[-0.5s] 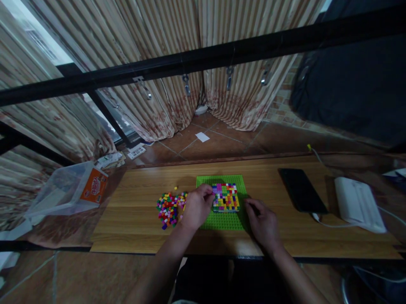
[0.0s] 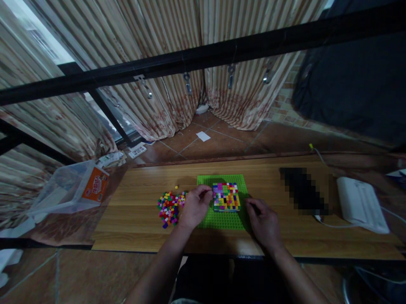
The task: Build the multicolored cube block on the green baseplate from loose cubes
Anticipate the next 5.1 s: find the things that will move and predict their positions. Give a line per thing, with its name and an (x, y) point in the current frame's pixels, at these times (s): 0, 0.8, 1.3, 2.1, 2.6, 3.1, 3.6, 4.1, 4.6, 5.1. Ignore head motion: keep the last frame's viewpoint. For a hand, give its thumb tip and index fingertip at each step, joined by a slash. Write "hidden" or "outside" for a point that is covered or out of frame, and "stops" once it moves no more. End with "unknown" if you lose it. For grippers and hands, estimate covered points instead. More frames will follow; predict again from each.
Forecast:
yellow cube: hidden hidden hidden hidden (213, 234) (222, 239) (226, 209) hidden hidden hidden
left hand: (211, 193)/(214, 193) (216, 191)/(215, 192) (199, 201)/(203, 200) (186, 211)/(192, 204) (214, 239)/(215, 227) (215, 240)/(216, 235) (208, 224)/(212, 215) (216, 218)/(215, 196) stops
right hand: (248, 204)/(244, 203) (248, 205)/(243, 203) (247, 207)/(245, 204) (248, 206)/(246, 203) (215, 240)/(212, 239) (225, 235)/(221, 230) (229, 208)/(227, 206) (219, 195)/(218, 194) (220, 196)/(219, 193) (218, 192)/(219, 187)

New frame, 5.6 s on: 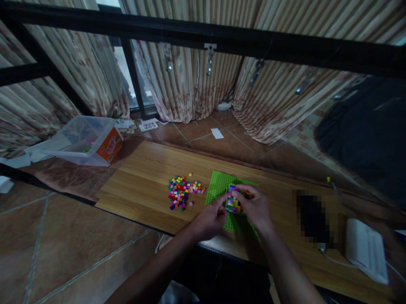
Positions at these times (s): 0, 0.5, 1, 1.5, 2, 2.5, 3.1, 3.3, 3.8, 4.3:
yellow cube: hidden hidden hidden (236, 211) (237, 195) (234, 195) hidden hidden hidden hidden
left hand: (226, 218)/(231, 195) (224, 219)/(228, 198) (227, 221)/(232, 205) (231, 214)/(230, 201) (225, 210)/(226, 200) (222, 211)/(223, 203) (221, 212)/(224, 204) (219, 214)/(223, 207) (187, 229)/(193, 222) (178, 216)/(183, 208)
right hand: (234, 191)/(235, 188) (244, 193)/(242, 189) (232, 224)/(223, 219) (239, 216)/(235, 211) (240, 196)/(237, 195) (237, 196)/(236, 194) (237, 194)/(237, 188) (238, 195)/(239, 189) (192, 205)/(188, 206) (201, 210)/(197, 214)

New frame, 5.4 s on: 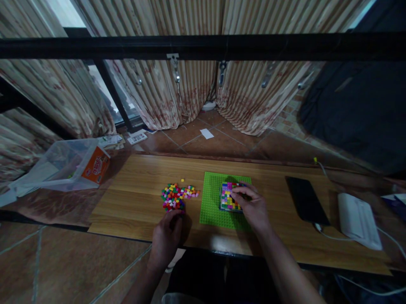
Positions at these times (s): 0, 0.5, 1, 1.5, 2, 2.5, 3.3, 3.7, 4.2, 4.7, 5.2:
orange cube: hidden hidden hidden hidden hidden (206, 218) (214, 222) (207, 225) hidden hidden hidden
left hand: (180, 219)/(183, 213) (180, 219)/(183, 213) (179, 223)/(183, 216) (179, 224)/(184, 217) (182, 224)/(185, 216) (193, 227)/(195, 219) (216, 229)/(219, 227) (209, 231)/(211, 231) (179, 222)/(181, 220) (190, 212)/(191, 214) (197, 199)/(195, 202)
right hand: (233, 193)/(232, 192) (232, 193)/(233, 191) (209, 202)/(202, 199) (198, 196)/(195, 199) (203, 214)/(199, 210) (206, 222)/(204, 215) (219, 225)/(217, 221) (209, 226)/(205, 223) (193, 197)/(191, 194) (197, 200)/(192, 199) (201, 200)/(200, 199)

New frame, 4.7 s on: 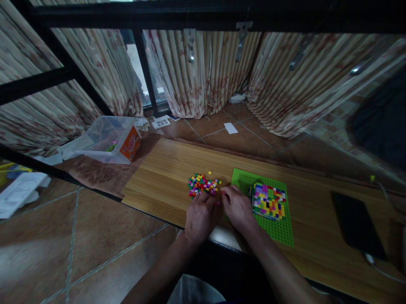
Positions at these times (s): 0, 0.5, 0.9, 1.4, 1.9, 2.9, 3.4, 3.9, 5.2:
orange cube: hidden hidden (239, 199) (250, 206) (250, 211) (216, 202) (216, 202) (216, 202) (230, 209)
pink cube: hidden (234, 198) (251, 199) (262, 209) (266, 216) hidden hidden hidden hidden
left hand: (217, 204)/(217, 207) (225, 194)/(222, 196) (242, 202)/(245, 200) (257, 213)/(262, 214) (266, 220)/(267, 223) (254, 211)/(257, 204) (253, 212)/(256, 204) (237, 219)/(241, 211) (175, 178)/(176, 174)
right hand: (225, 195)/(219, 193) (236, 196)/(232, 195) (256, 199)/(251, 197) (266, 210)/(259, 206) (270, 218)/(263, 214) (277, 196)/(269, 195) (275, 198)/(268, 196) (274, 199)/(266, 196) (237, 213)/(232, 212)

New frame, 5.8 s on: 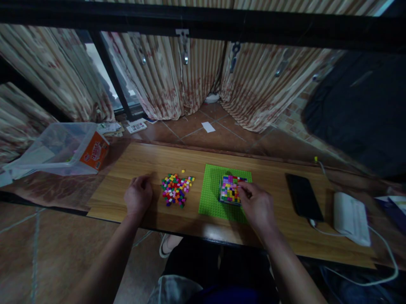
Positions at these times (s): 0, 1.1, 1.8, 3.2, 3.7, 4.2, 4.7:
right hand: (240, 188)/(236, 186) (238, 182)/(237, 182) (219, 198)/(216, 195) (245, 188)/(239, 185) (242, 188)/(240, 185) (242, 189)/(239, 188) (245, 191)/(243, 185)

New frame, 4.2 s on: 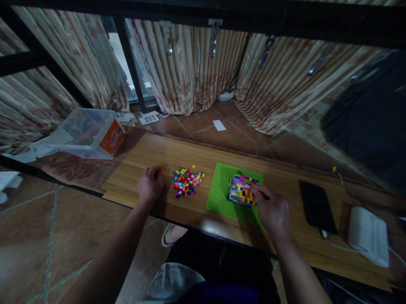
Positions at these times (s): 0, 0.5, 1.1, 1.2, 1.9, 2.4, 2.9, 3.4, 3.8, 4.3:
magenta cube: hidden hidden hidden hidden (210, 203) (224, 200) (233, 202) (235, 202) stops
magenta cube: hidden hidden hidden hidden hidden (215, 195) (229, 201) (233, 201) stops
left hand: (160, 173)/(161, 170) (159, 173)/(162, 170) (159, 175)/(163, 172) (159, 175)/(163, 172) (197, 194)/(197, 194) (215, 195)/(215, 196) (231, 199)/(227, 200) (234, 200)/(231, 200) (237, 202)/(235, 201) (238, 203)/(236, 202)
right hand: (254, 189)/(250, 188) (257, 192)/(255, 185) (198, 188)/(195, 187) (197, 187)/(195, 187) (209, 201)/(209, 202) (227, 202)/(226, 198) (235, 205)/(235, 198) (237, 207)/(239, 201) stops

